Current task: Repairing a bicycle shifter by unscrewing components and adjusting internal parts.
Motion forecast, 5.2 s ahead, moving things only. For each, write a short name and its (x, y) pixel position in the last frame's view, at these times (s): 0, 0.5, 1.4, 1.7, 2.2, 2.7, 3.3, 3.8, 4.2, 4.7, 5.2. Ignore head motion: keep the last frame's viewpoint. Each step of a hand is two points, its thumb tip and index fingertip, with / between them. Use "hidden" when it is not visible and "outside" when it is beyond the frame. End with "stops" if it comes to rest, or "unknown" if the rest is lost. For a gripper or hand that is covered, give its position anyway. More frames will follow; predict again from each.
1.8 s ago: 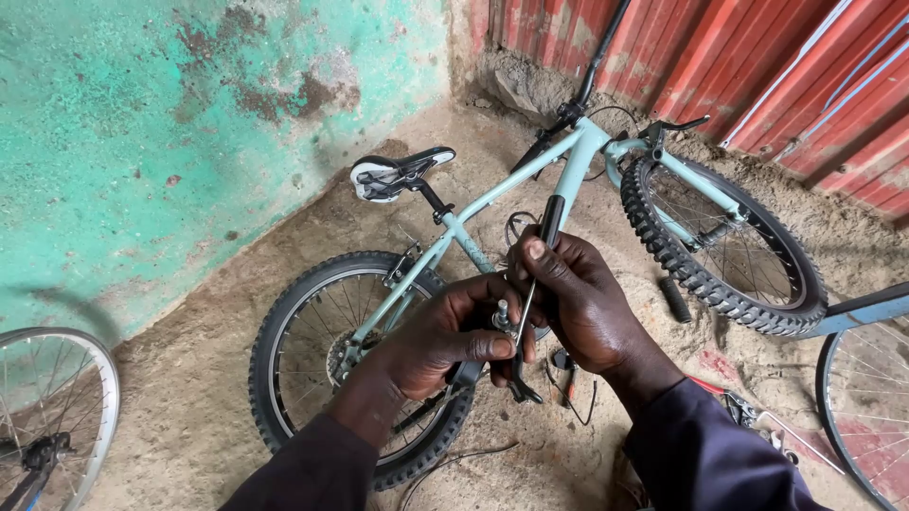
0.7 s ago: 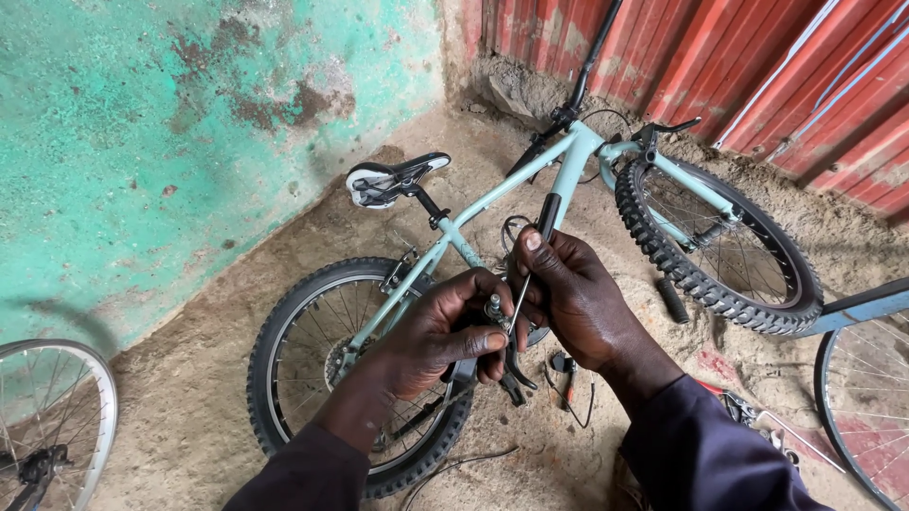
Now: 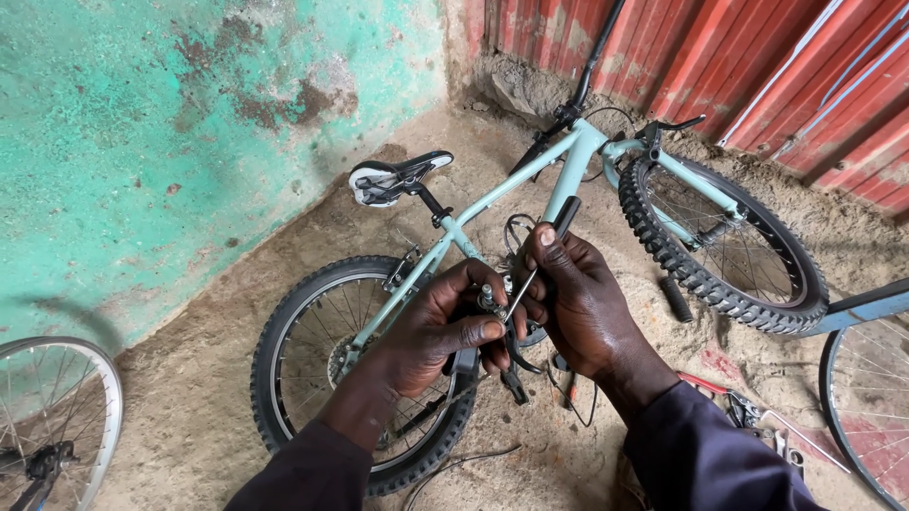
black bicycle shifter with metal shaft: (489, 311) (484, 308) (483, 314) (481, 315) (487, 322) (495, 326) (501, 333) (500, 333) (501, 330) stops
screwdriver with black handle: (545, 254) (552, 259) (554, 263) (558, 264) (571, 256) (563, 261) (555, 264) (548, 265) stops
left hand: (502, 323)/(503, 299) (502, 317)/(500, 296) (504, 328)/(498, 307) (500, 324)/(490, 308) (505, 336)/(500, 317) (508, 344)/(508, 312) (511, 351)/(514, 319) (510, 349)/(512, 319) (511, 346)/(511, 318) stops
right hand: (547, 226)/(537, 264) (556, 232)/(544, 267) (555, 237)/(545, 272) (561, 239)/(548, 272) (577, 233)/(561, 269) (567, 236)/(551, 272) (555, 239)/(544, 276) (548, 235)/(539, 279) stops

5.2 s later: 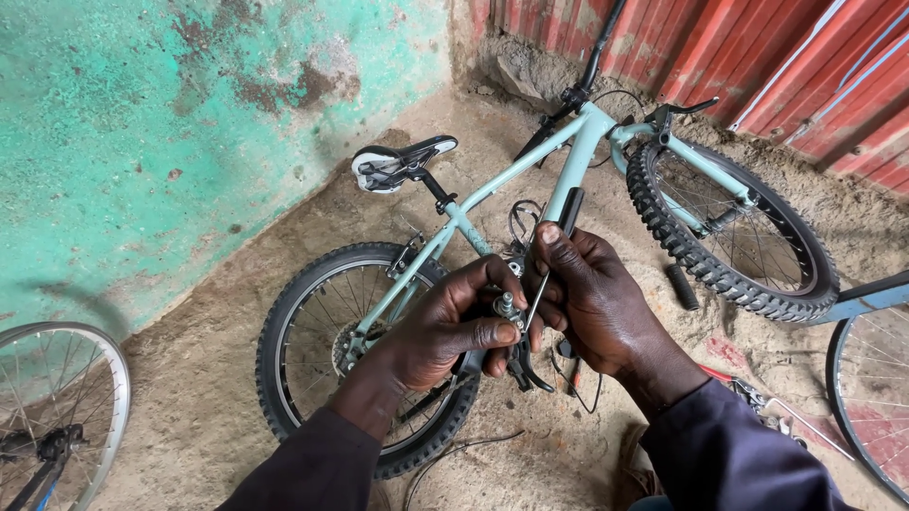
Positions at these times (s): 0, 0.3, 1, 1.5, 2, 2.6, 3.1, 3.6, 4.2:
black bicycle shifter with metal shaft: (506, 314) (505, 311) (503, 301) (503, 299) (503, 297) (503, 295) stops
screwdriver with black handle: (557, 255) (561, 255) (572, 252) (579, 252) (582, 253) (585, 253) (589, 254) (595, 256) (598, 258)
left hand: (517, 329)/(522, 303) (516, 324)/(522, 298) (515, 314)/(515, 288) (516, 312)/(514, 287) (514, 309)/(512, 286) (517, 306)/(510, 283) (518, 302)/(512, 280) stops
right hand: (552, 226)/(546, 269) (555, 224)/(549, 268) (575, 223)/(560, 265) (581, 225)/(564, 266) (588, 227)/(571, 265) (594, 229)/(576, 264) (599, 228)/(579, 266) (601, 230)/(579, 266) (606, 235)/(581, 266)

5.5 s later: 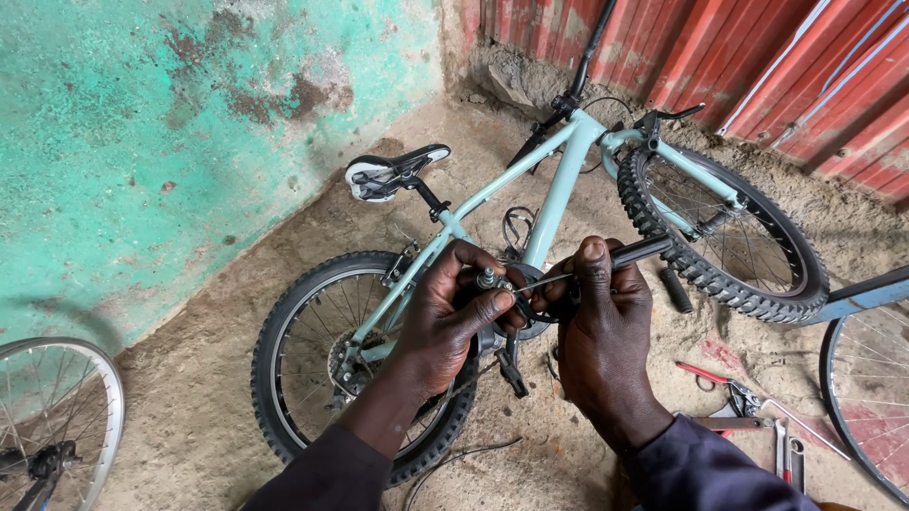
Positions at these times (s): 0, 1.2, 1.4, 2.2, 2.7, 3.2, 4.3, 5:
screwdriver with black handle: (594, 265) (601, 265) (603, 263) (599, 263) (600, 263) (630, 247) (581, 274) (576, 281)
left hand: (506, 292)/(493, 274) (512, 287)/(502, 268) (511, 287)/(504, 268) (512, 282)/(504, 267) (518, 282)/(507, 269) stops
right hand: (600, 247)/(575, 273) (609, 247)/(583, 270) (611, 242)/(584, 268) (612, 239)/(583, 267) (612, 238)/(580, 265) (649, 226)/(608, 251) (529, 283)/(519, 289) (531, 315)/(529, 290)

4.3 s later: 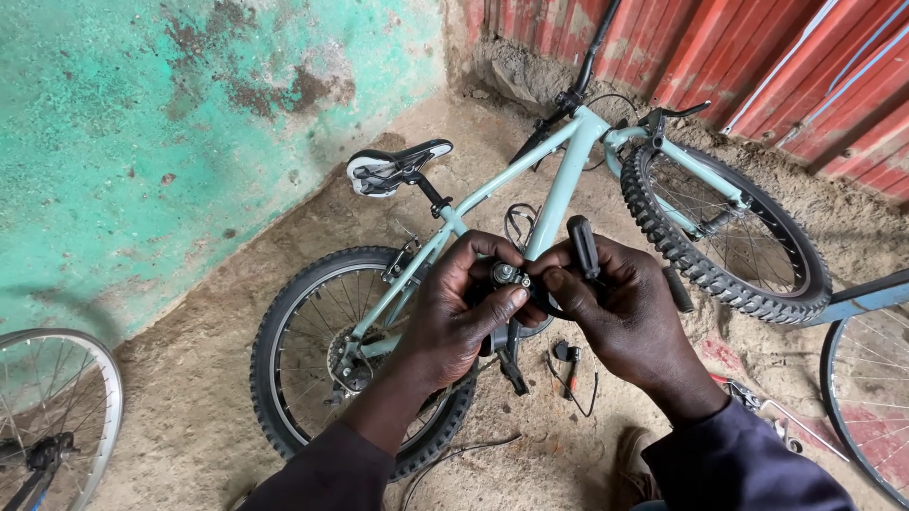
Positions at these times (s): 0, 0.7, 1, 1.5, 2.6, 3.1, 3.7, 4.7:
screwdriver with black handle: (589, 270) (584, 277) (585, 279) (585, 290) (585, 277) (577, 270) (581, 267) (572, 274)
left hand: (519, 293)/(514, 269) (521, 296)/(518, 267) (523, 298)/(520, 268) (523, 304)/(525, 272) (508, 290)/(500, 263) (502, 276)/(493, 258) (521, 275)/(511, 260) (527, 280)/(520, 262)
right hand: (537, 278)/(527, 285) (538, 311)/(536, 286) (522, 316)/(528, 286) (541, 316)/(539, 299) (533, 329)/(530, 287) (535, 310)/(524, 271) (538, 289)/(531, 270) (540, 281)/(530, 281)

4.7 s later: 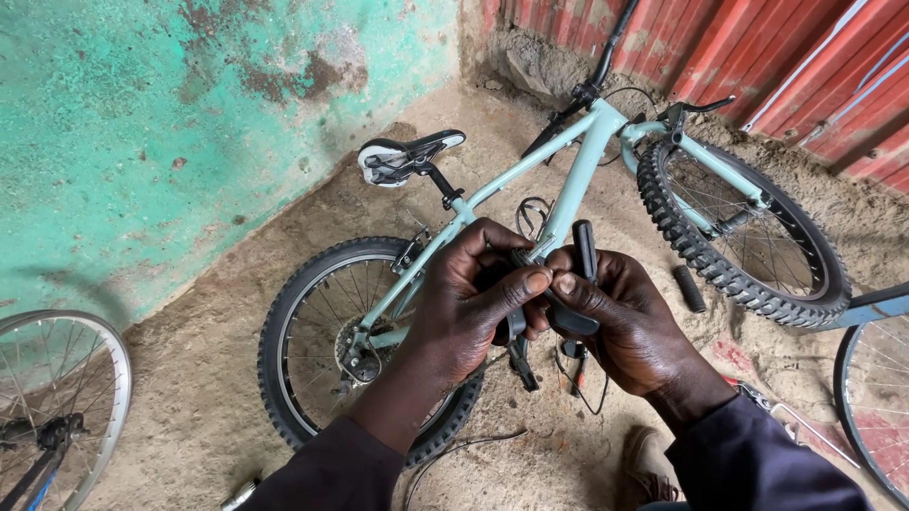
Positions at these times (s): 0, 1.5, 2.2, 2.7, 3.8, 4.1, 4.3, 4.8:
black bicycle shifter with metal shaft: (531, 282) (531, 282) (528, 287) (527, 289) (524, 296) stops
screwdriver with black handle: (587, 268) (593, 269) (602, 265) (603, 265) (615, 269) (612, 265) (610, 263) (667, 241)
left hand: (541, 274)/(534, 255) (542, 279)/(538, 256) (545, 296)/(533, 273) (539, 292)/(531, 274) (549, 302)/(555, 281) (546, 299)/(549, 280) (545, 301)/(543, 285) (523, 285)/(522, 274)
right hand: (554, 275)/(543, 275) (558, 283)/(553, 283) (569, 276)/(551, 279) (576, 269)/(553, 278) (575, 275)/(567, 287) (576, 270)/(566, 287) (577, 267)/(561, 284) (696, 195)/(612, 242)

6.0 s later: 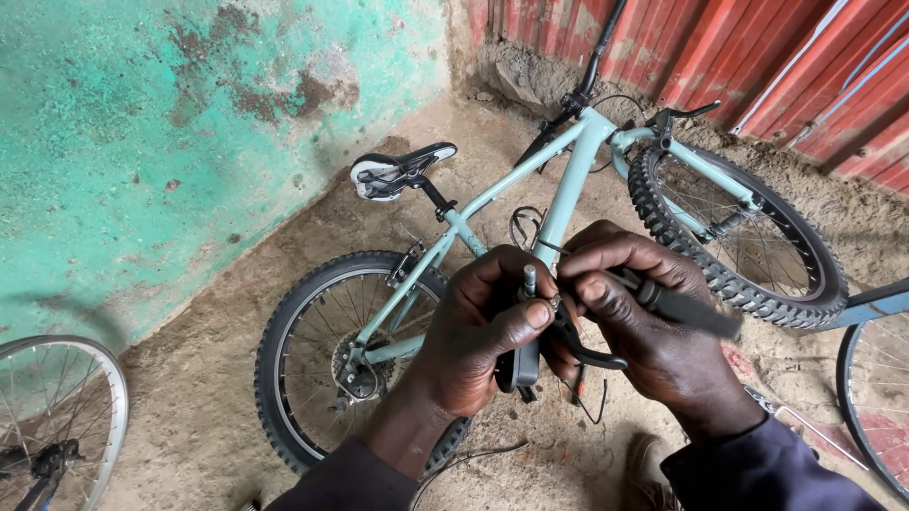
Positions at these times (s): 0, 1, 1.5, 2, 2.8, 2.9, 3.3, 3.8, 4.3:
black bicycle shifter with metal shaft: (534, 321) (530, 316) (508, 310) (500, 293) (489, 275) (488, 274) (484, 276) (486, 279) (512, 301)
screwdriver with black handle: (646, 291) (633, 292) (649, 236) (567, 244) (533, 270) (533, 268) (527, 266) (547, 253) (677, 217)
left hand: (537, 307)/(540, 286) (539, 308)/(541, 289) (512, 297)/(515, 276) (518, 287)/(509, 268) (513, 278)/(504, 263) (514, 274)/(504, 262) (512, 274)/(506, 264) (513, 278)/(504, 265) (508, 288)/(508, 265)
right hand: (597, 275)/(575, 276) (572, 284)/(559, 283) (633, 231)/(591, 300) (607, 255)/(576, 238) (551, 295)/(531, 255) (550, 300)/(533, 254) (550, 305)/(536, 250) (557, 283)/(558, 241) (672, 226)/(640, 246)

